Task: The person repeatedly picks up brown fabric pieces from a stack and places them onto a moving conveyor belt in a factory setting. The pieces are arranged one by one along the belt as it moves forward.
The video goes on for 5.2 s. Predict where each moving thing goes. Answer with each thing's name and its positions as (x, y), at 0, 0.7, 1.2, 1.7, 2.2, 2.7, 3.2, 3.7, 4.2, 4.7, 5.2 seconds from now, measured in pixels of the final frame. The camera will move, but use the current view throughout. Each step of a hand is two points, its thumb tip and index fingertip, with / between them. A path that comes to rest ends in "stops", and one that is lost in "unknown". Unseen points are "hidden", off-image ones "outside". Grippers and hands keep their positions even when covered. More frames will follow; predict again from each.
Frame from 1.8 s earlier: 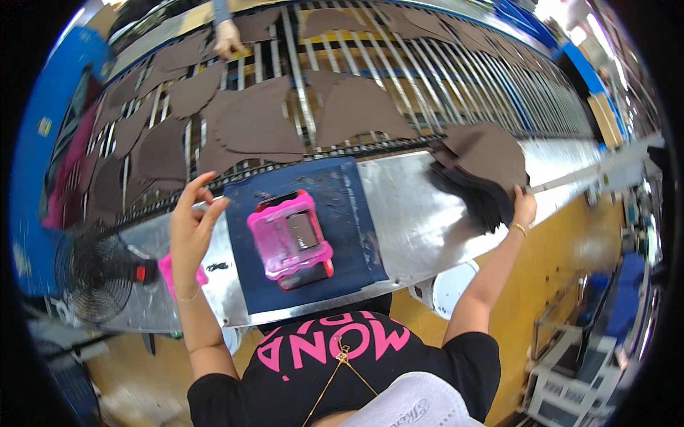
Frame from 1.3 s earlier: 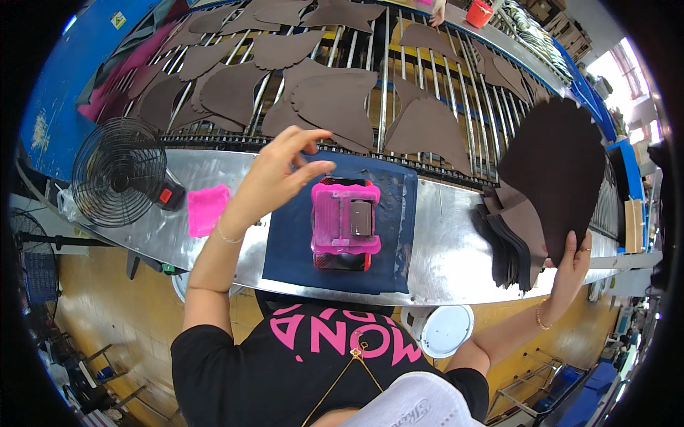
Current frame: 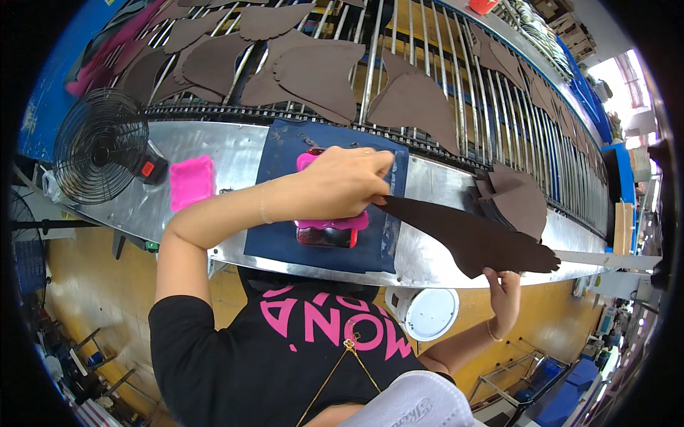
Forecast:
brown scalloped fabric piece: (478, 239) (461, 78) (410, 74) stops
brown scalloped fabric piece: (519, 203) (519, 203) (519, 203) (519, 203) (520, 209) (537, 215) (420, 56) (323, 87) (471, 195) (500, 190) (416, 43)
left hand: (376, 201)/(377, 195) (430, 14)/outside (279, 69)/(277, 39) (299, 95)/(301, 60) (302, 111)/(300, 71) (317, 118)/(319, 78) (310, 93)/(312, 76) (195, 144)/(195, 140) (356, 185)/(355, 174) (472, 157)/(491, 133) (374, 47)/(369, 44)
right hand: (483, 275)/(488, 275) (445, 117)/(459, 110) (448, 106)/(447, 115) (524, 253)/(523, 263) (523, 251)/(525, 263) (551, 252)/(554, 252) (462, 153)/(455, 141) (366, 180)/(371, 170) (471, 234)/(473, 232) (567, 218)/(568, 210) (587, 200)/(594, 191)

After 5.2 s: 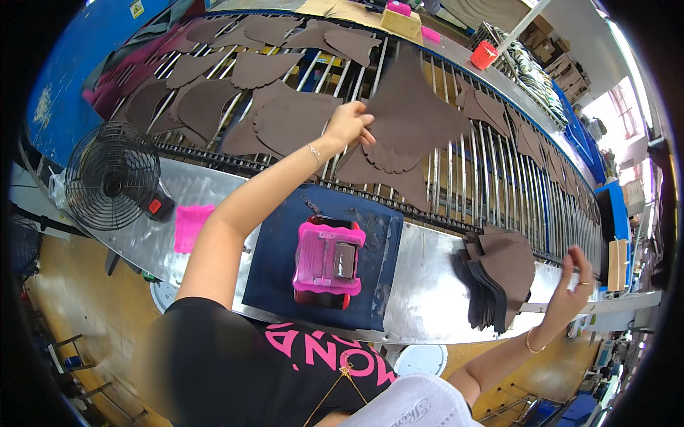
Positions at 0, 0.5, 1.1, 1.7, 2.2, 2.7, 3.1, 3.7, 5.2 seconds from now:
brown scalloped fabric piece: (411, 112) (350, 85) (338, 90) stops
brown scalloped fabric piece: (510, 265) (510, 265) (510, 265) (508, 263) (526, 209) (331, 148) (354, 238) (492, 277) (377, 151)
brown scalloped fabric piece: hidden hidden hidden hidden hidden (500, 271) (500, 271) hidden (518, 272)
left hand: (372, 116)/(367, 112) (332, 97)/(326, 94) (329, 90)/(321, 87) (278, 170)/(275, 157) (365, 216)/(371, 175) (179, 185)/(179, 168) (248, 234)/(252, 229) (404, 261)/(430, 231) (355, 142)/(351, 131)
right hand: (568, 258)/(575, 248) (529, 310)/(529, 310) (511, 306)/(516, 313) (513, 304)/(519, 315) (540, 285)/(540, 275) (348, 250)/(355, 240) (394, 265)/(392, 259) (512, 308)/(510, 302) (526, 302)/(531, 304)

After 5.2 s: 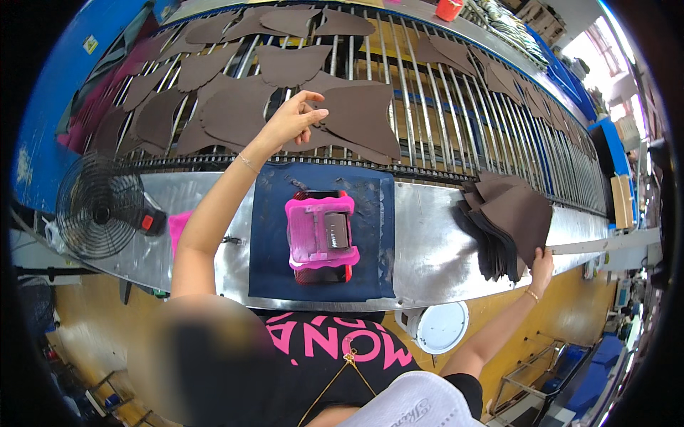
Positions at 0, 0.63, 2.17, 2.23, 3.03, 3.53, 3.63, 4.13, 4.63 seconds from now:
brown scalloped fabric piece: (524, 217) (322, 113) (446, 119) (440, 116) (392, 103) stops
brown scalloped fabric piece: hidden (514, 216) (514, 216) (514, 216) (514, 216) (529, 208) (535, 180) (310, 110) (364, 204)
left hand: (326, 112)/(321, 102) (201, 160)/(207, 152) (275, 178)/(278, 154) (264, 180)/(266, 157) (277, 178)/(283, 157) (280, 184)/(285, 163) (291, 182)/(295, 158) (183, 168)/(181, 166) (255, 219)/(250, 219)
right hand: (538, 247)/(543, 249) (369, 211)/(373, 198) (430, 148)/(437, 139) (424, 144)/(431, 136) (522, 250)/(531, 258) (545, 246)/(547, 241) (551, 238)/(551, 230) (343, 210)/(346, 198) (401, 230)/(400, 223)

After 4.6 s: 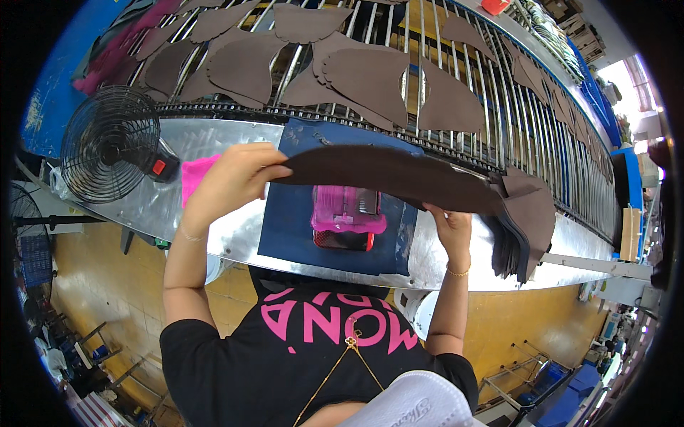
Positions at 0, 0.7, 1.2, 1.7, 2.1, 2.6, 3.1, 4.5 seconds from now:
brown scalloped fabric piece: (395, 174) (494, 117) (450, 114) stops
brown scalloped fabric piece: (531, 211) (531, 211) (531, 211) (531, 211) (530, 215) (531, 216) (565, 149) (498, 247)
left hand: (283, 171)/(277, 171) (402, 143)/(405, 114) (269, 135)/(269, 107) (297, 138)/(298, 112) (316, 147)/(318, 119) (316, 151)/(321, 121) (354, 142)/(354, 101) (417, 194)/(417, 191)
right hand: (427, 207)/(427, 201) (529, 167)/(529, 160) (485, 139)/(489, 137) (536, 247)/(539, 258) (532, 255)/(535, 266) (535, 260)/(539, 264) (572, 230)/(574, 219) (512, 273)/(518, 267)

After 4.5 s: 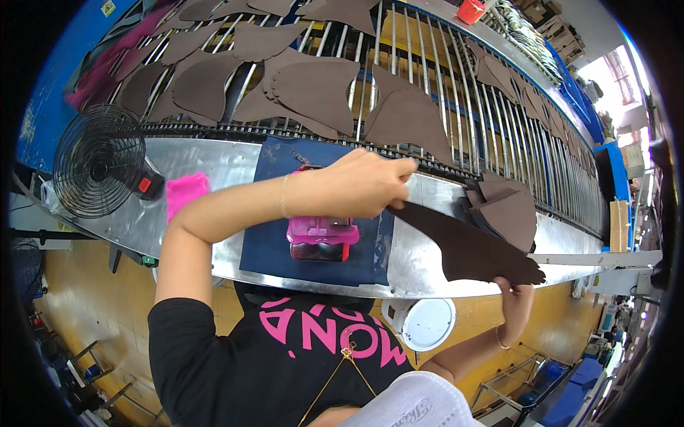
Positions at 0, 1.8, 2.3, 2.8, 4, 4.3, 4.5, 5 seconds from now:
brown scalloped fabric piece: (476, 251) (393, 93) stops
brown scalloped fabric piece: (510, 215) (505, 220) (525, 216) (339, 76) (496, 211) (468, 191) (426, 95) (344, 47)
left hand: (389, 204)/(389, 201) (240, 138)/(238, 118) (243, 148)/(244, 128) (203, 125)/(205, 118) (441, 204)/(477, 139) (435, 159)/(434, 147) (382, 98)/(374, 90) (337, 66)/(333, 60)
right hand: (493, 276)/(499, 270) (510, 255)/(517, 264) (537, 237)/(542, 239) (377, 173)/(383, 158) (545, 262)/(547, 259) (554, 214)/(556, 204) (559, 223)/(560, 216) (525, 259)/(525, 258)

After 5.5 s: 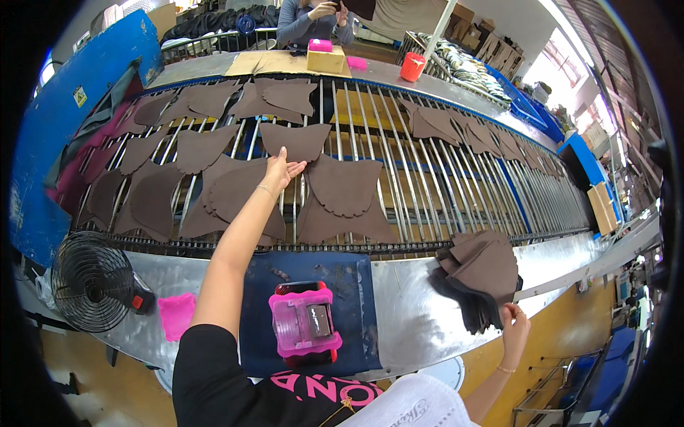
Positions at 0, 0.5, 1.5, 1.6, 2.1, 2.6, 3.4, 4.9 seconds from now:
brown scalloped fabric piece: (491, 268) (488, 264) (347, 205) (304, 218) (274, 301) (443, 309) (349, 189) (342, 195)
left hand: (281, 146)/(287, 154) (247, 208)/(253, 200) (229, 258)/(232, 257) (188, 272)/(191, 270) (196, 316)/(197, 316) (338, 330)/(344, 312) (320, 196)/(318, 187) (249, 241)/(241, 223)
right hand: (508, 308)/(509, 306) (504, 294)/(512, 299) (384, 291)/(386, 274) (344, 304)/(348, 288) (345, 311)/(339, 305) (466, 330)/(475, 334) (502, 302)/(511, 302) (499, 300)/(510, 307)

